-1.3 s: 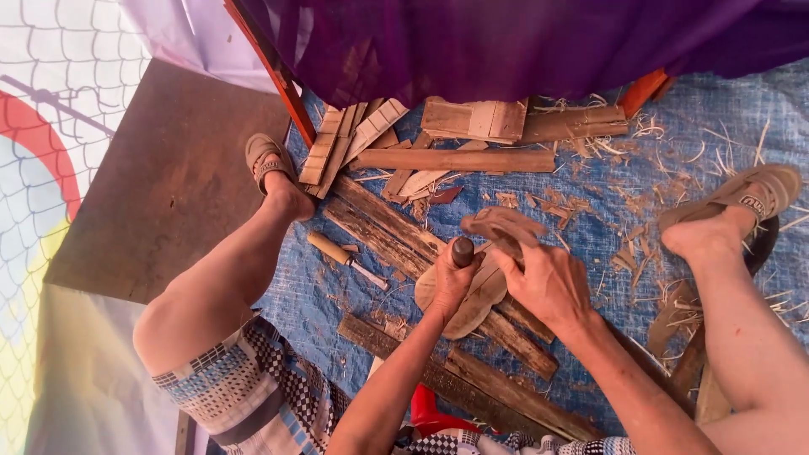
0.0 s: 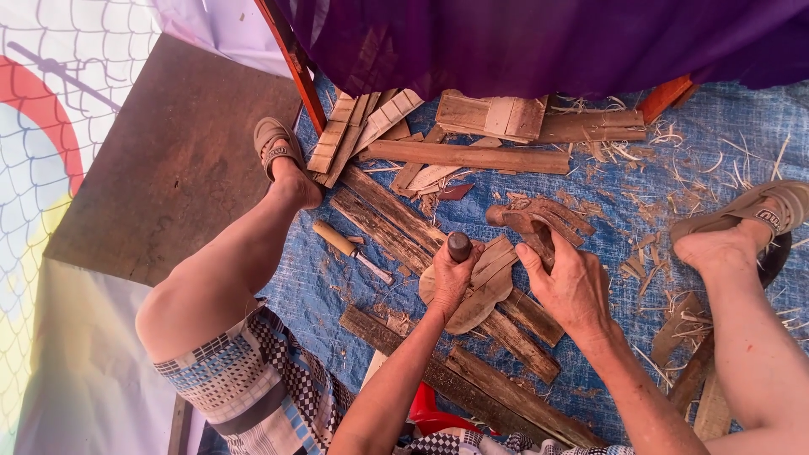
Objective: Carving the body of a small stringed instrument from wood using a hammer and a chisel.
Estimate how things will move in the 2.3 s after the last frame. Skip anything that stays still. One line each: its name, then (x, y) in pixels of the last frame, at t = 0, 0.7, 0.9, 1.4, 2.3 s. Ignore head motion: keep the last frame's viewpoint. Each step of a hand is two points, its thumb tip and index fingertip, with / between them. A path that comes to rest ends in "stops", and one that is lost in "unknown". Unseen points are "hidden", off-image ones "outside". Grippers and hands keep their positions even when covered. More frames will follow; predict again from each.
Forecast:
hammer with long wooden handle: (537, 236) (537, 249) (509, 254) (504, 249) (583, 278)
dark-handled chisel: (459, 248) (463, 252) (467, 254) (463, 263) (420, 279)
left hand: (489, 245)/(472, 252) (489, 248)/(473, 253) (493, 250)/(477, 252) (486, 263)/(473, 259) (430, 289)/(423, 288)
right hand: (522, 245)/(533, 239) (519, 255)/(518, 239) (495, 262)/(527, 281) (496, 257)/(521, 282) (569, 276)/(578, 289)

